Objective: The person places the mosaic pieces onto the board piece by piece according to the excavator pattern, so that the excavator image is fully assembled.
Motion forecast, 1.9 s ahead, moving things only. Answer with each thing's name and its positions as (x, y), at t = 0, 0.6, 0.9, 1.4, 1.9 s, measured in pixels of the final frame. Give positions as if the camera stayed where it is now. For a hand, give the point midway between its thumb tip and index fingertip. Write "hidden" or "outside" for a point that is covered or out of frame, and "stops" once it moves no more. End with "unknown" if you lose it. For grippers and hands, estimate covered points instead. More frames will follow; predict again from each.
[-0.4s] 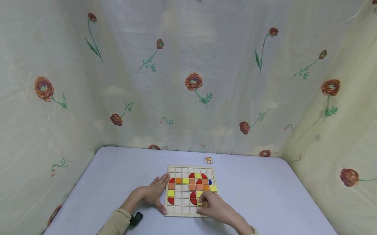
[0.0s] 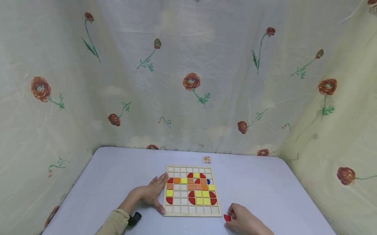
red mosaic piece: (227, 218) (230, 217) (219, 210) (183, 200) (178, 197)
right hand: (227, 213) (231, 211) (219, 204) (186, 195) (181, 192)

